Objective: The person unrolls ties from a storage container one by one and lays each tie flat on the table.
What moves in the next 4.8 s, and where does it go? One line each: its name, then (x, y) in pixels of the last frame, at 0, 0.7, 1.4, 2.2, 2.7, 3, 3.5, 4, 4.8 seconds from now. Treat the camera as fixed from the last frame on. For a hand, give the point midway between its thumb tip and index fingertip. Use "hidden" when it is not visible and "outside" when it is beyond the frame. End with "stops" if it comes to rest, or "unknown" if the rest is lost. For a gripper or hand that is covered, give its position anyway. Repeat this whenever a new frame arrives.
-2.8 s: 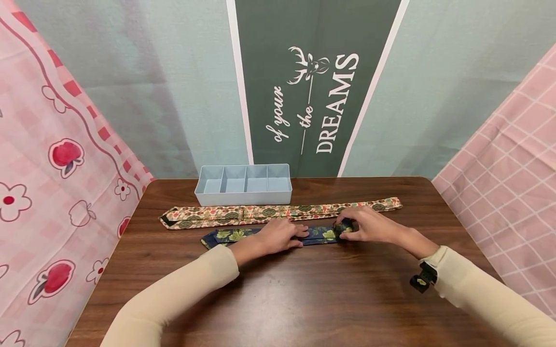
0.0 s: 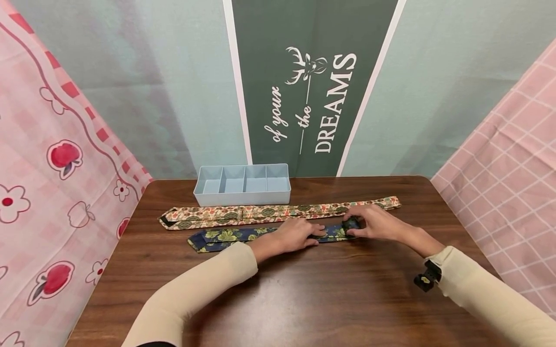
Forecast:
left hand: (330, 240) (322, 240) (316, 239) (342, 234) (341, 236) (340, 235) (334, 235) (331, 235) (324, 234)
right hand: (353, 228) (356, 227) (368, 224) (362, 227) (364, 226) (365, 227) (368, 225) (368, 227) (374, 225)

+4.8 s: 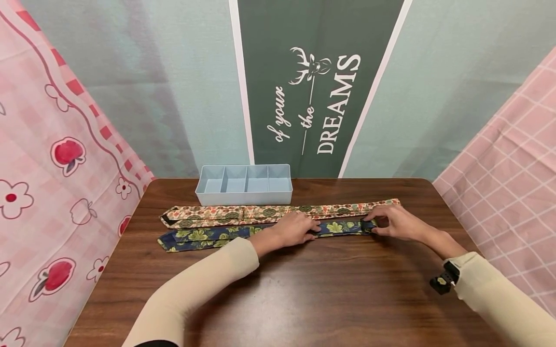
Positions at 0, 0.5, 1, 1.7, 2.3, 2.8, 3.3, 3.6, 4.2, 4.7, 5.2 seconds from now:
navy tie with green flowers: (255, 231) (264, 230) (268, 230) (268, 231) (265, 230) (261, 231) (261, 229) (266, 228) stops
left hand: (326, 235) (341, 234) (345, 237) (344, 237) (341, 238) (338, 237) (339, 235) (345, 232) stops
right hand: (376, 227) (371, 230) (370, 227) (378, 227) (385, 228) (388, 227) (390, 227) (389, 228) (393, 222) (403, 223) (409, 228)

